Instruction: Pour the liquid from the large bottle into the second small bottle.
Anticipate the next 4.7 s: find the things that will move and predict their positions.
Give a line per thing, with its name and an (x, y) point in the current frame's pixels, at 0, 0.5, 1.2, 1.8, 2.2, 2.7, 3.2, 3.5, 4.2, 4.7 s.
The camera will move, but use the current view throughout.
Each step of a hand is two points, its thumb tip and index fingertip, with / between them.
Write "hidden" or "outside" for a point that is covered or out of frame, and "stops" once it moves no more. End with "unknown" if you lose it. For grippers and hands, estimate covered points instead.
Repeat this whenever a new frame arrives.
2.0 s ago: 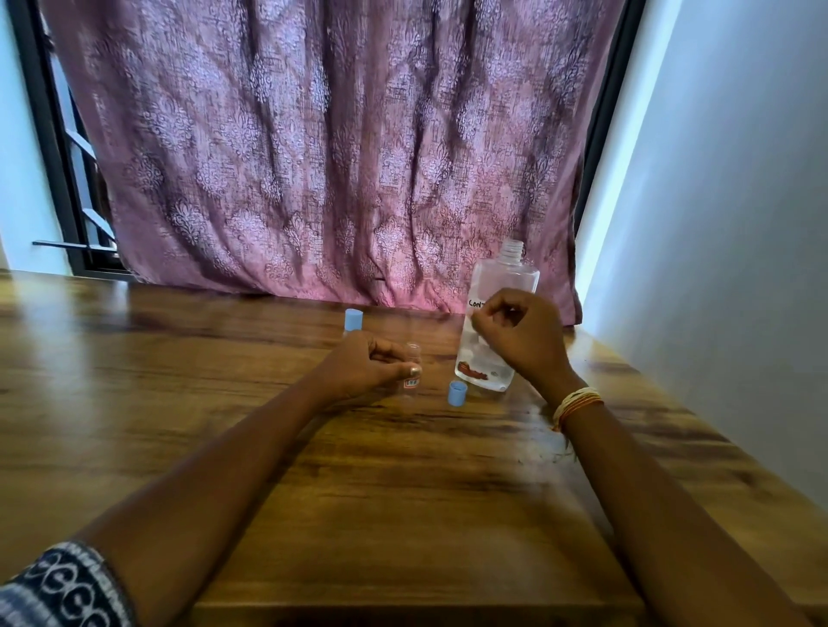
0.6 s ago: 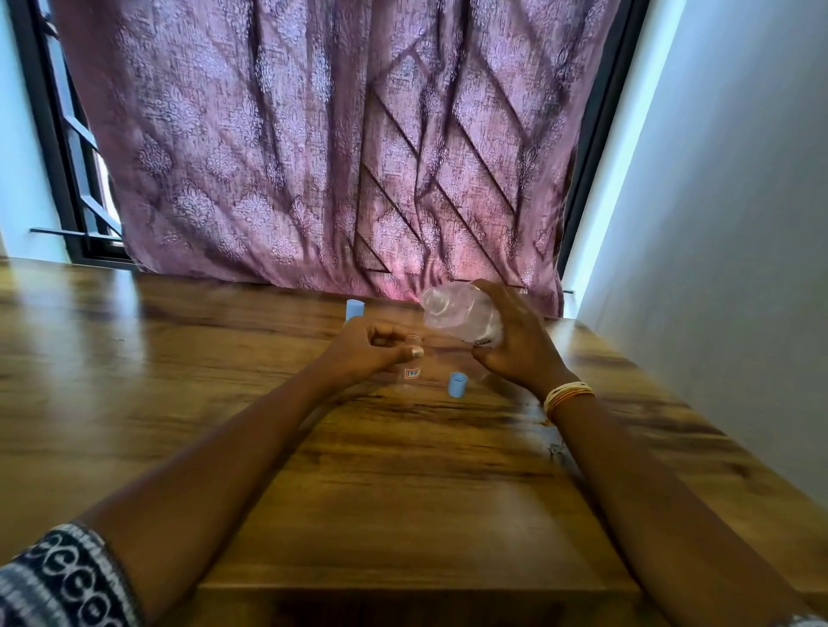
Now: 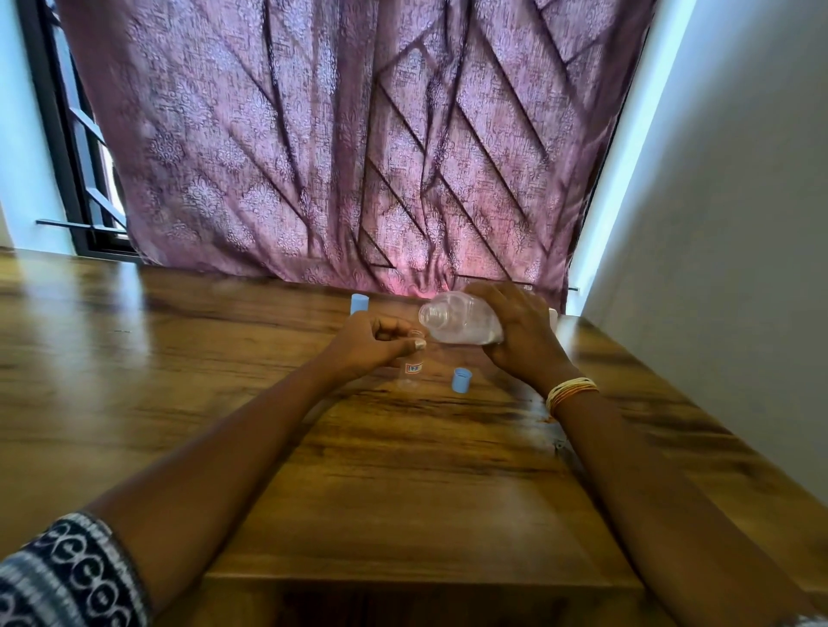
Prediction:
large clear bottle labelled contact lens solution: (481, 321) (486, 318) (489, 314) (489, 312) stops
right hand: (477, 335)/(468, 290) (487, 336)/(466, 288) (492, 330)/(468, 284) (492, 327)/(467, 285) (495, 325)/(469, 283) stops

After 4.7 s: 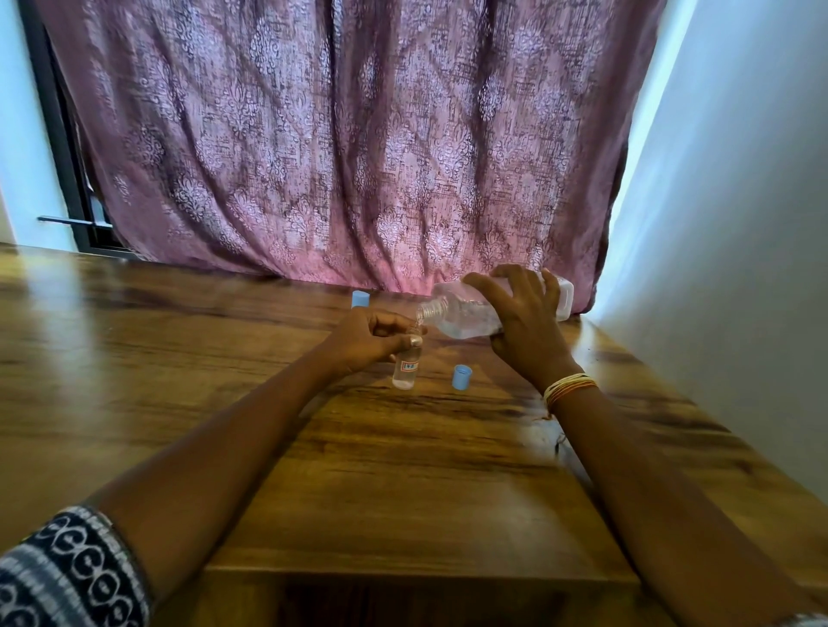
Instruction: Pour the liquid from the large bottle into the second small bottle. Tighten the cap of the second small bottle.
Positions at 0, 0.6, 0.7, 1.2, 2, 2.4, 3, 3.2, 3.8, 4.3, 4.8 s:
large clear bottle labelled contact lens solution: (494, 306) (485, 313) (479, 314) (503, 309) (498, 301) (498, 293) stops
small light blue cap: (461, 378) (461, 378) (461, 378) (461, 378) (461, 378) (461, 378) (448, 325) (437, 324) (436, 325) (451, 330) (426, 330)
left hand: (411, 344)/(417, 332) (411, 343)/(419, 331) (411, 343)/(419, 331) (413, 340)/(421, 331) (414, 344)/(422, 336) (421, 347)/(426, 342) (426, 346)/(429, 340) (424, 349)/(430, 341) (424, 352)/(429, 345) stops
right hand: (492, 318)/(472, 277) (479, 330)/(468, 280) (472, 332)/(468, 280) (488, 324)/(520, 274) (479, 352)/(507, 318) (484, 340)/(495, 331) (444, 341)/(445, 318) (437, 337)/(430, 304) (442, 334)/(424, 306) (443, 342)/(433, 316) (427, 339)/(420, 313)

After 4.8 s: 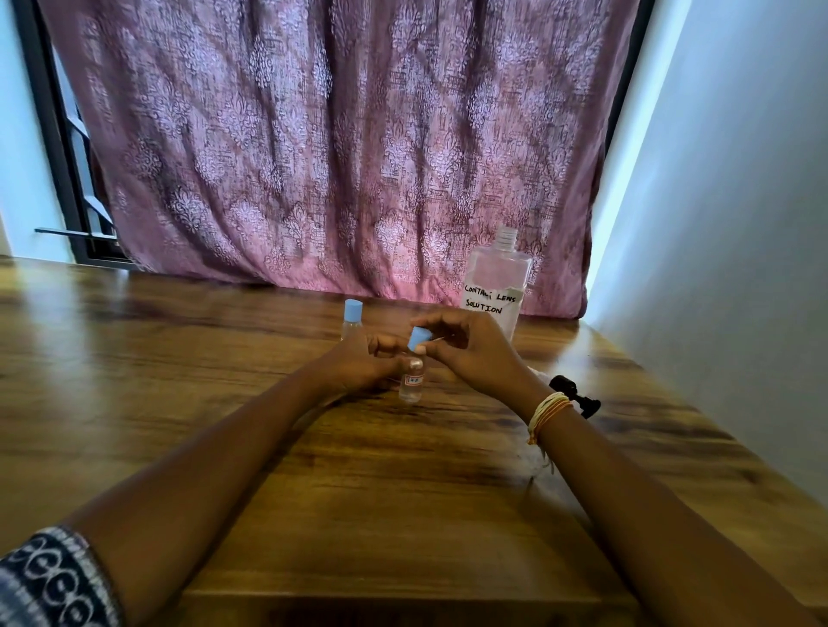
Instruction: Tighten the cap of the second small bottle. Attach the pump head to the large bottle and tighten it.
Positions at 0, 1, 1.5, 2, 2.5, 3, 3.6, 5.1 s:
small clear bottle: (413, 376) (414, 377) (415, 377) (415, 378) (413, 377) (407, 374) (361, 338) (388, 349)
small light blue cap: (419, 339) (418, 342) (420, 343) (421, 345) (420, 343) (419, 342) (381, 315) (382, 310)
black pump head with tube: (567, 389) (567, 389) (567, 389) (567, 389) (567, 389) (567, 389) (567, 389) (600, 349)
left hand: (418, 365)/(424, 359) (416, 371)/(422, 362) (417, 372)/(424, 361) (418, 373)/(424, 362) (418, 369)/(420, 358) (409, 386)/(418, 366) (352, 360)/(334, 358) (533, 299)/(489, 259)
right hand: (420, 348)/(414, 322) (413, 346)/(412, 309) (414, 340)/(410, 317) (428, 351)/(415, 324) (427, 347)/(417, 326) (413, 384)/(415, 337) (370, 369)/(385, 357) (551, 352)/(564, 343)

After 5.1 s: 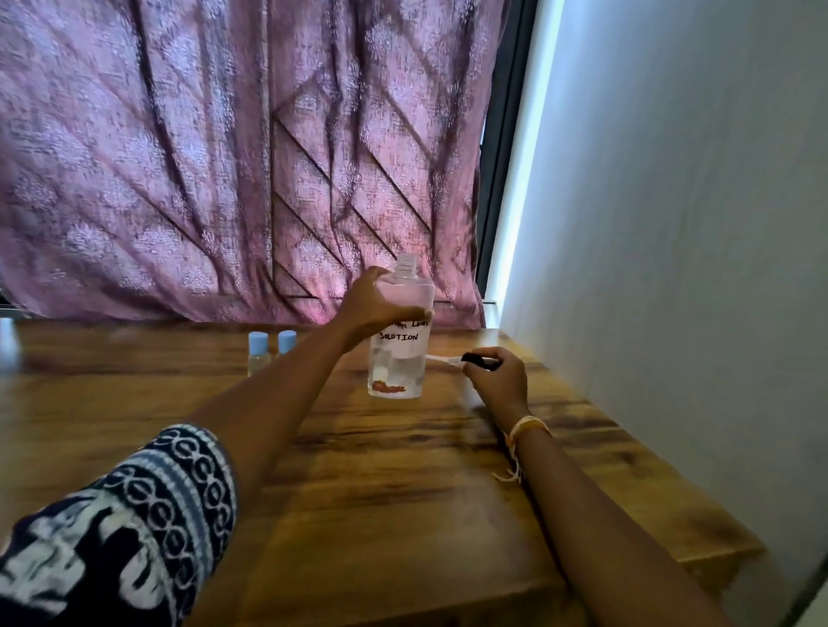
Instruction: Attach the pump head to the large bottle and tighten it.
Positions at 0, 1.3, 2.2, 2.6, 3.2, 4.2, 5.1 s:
large clear bottle labelled contact lens solution: (401, 331) (354, 368) stops
black pump head with tube: (476, 361) (448, 21) (364, 193) (365, 252) (359, 257) stops
left hand: (430, 317)/(393, 282) (368, 290)/(368, 300) (371, 288)/(365, 307) (372, 290)/(366, 288) stops
right hand: (459, 364)/(471, 354) (433, 27)/(432, 30) (349, 209)/(358, 199) (348, 267)/(354, 259) (339, 266)/(351, 253) (356, 270)/(361, 256) (358, 279)/(348, 254)

